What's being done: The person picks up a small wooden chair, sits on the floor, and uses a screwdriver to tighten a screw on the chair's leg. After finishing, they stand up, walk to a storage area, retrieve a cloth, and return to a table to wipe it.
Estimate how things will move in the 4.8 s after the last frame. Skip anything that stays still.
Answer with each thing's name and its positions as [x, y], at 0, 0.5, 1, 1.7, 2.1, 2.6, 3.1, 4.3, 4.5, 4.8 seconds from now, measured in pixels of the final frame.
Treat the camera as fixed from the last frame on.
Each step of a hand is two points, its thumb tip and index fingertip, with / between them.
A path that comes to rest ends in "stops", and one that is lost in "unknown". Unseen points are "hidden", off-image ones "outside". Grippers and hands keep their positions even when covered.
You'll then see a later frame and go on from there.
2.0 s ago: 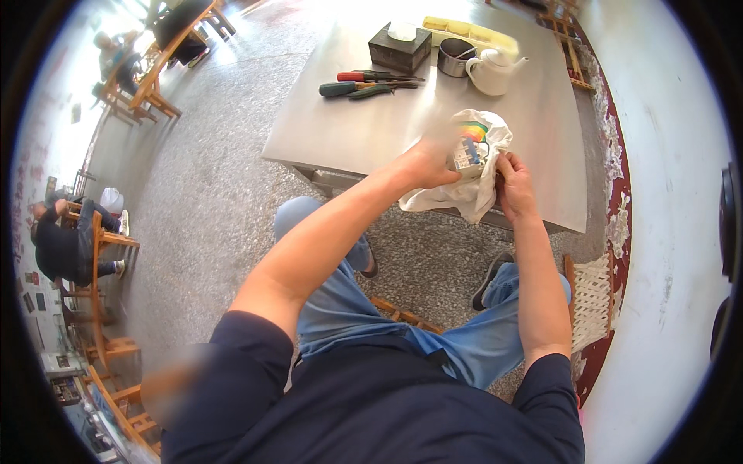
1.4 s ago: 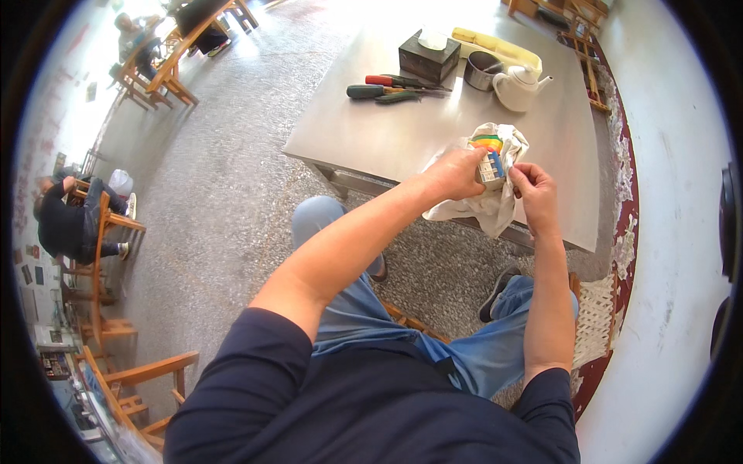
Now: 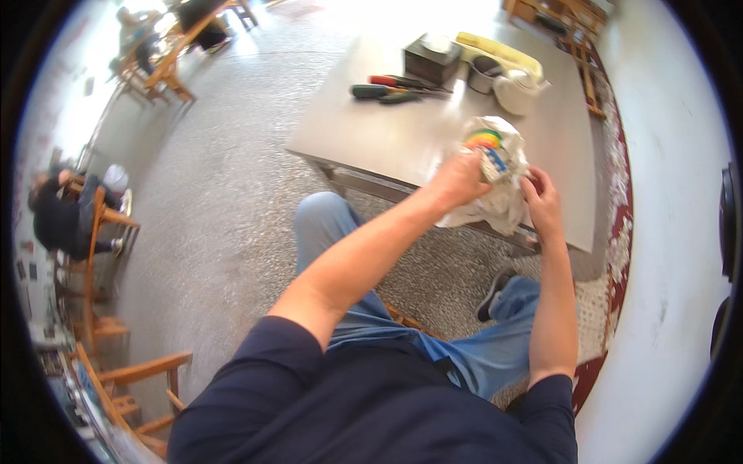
left hand: [490, 184]/[479, 162] [496, 185]/[481, 147] [493, 184]/[500, 141] [500, 183]/[500, 162] [496, 192]/[496, 161] [500, 192]/[499, 158] [501, 195]/[498, 157] [499, 177]/[497, 163] [501, 180]/[497, 162] [504, 182]/[499, 159]
right hand: [522, 183]/[525, 175] [529, 183]/[526, 194] [509, 173]/[511, 168] [511, 177]/[510, 169] [501, 171]/[503, 171] [505, 166]/[506, 167] [513, 165]/[514, 167] [501, 162]/[504, 166] [504, 160]/[507, 166] [510, 159]/[511, 165]

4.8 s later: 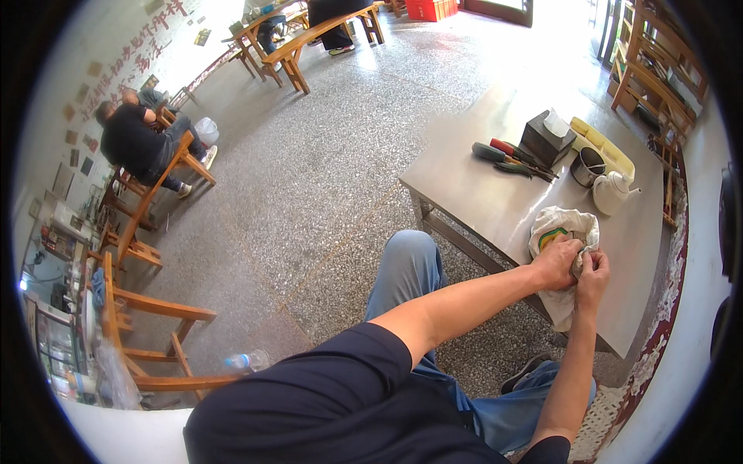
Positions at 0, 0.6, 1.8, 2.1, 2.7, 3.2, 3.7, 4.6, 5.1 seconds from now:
left hand: [575, 274]/[578, 252] [575, 275]/[580, 251] [571, 282]/[580, 246] [569, 285]/[583, 239] [566, 283]/[581, 235] [566, 284]/[582, 233] [566, 285]/[584, 235] [568, 280]/[578, 228] [565, 282]/[578, 229]
right hand: [586, 253]/[585, 259] [594, 256]/[593, 259] [588, 262]/[592, 258] [589, 273]/[596, 265] [582, 279]/[585, 274] [590, 277]/[590, 274] [574, 279]/[577, 274] [584, 282]/[585, 273] [581, 283]/[581, 274]

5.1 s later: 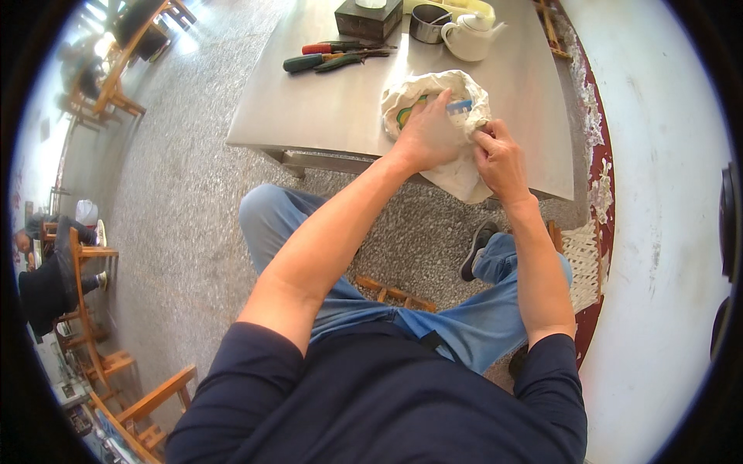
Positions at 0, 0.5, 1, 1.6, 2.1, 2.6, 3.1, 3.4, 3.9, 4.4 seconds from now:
right hand: [478, 144]/[473, 134] [477, 150]/[470, 137] [478, 148]/[473, 137] [468, 124]/[462, 115] [461, 114]/[459, 110] [458, 110]/[458, 108] [472, 105]/[474, 107] [478, 104]/[479, 107] [468, 120]/[469, 121] [465, 119]/[465, 118]

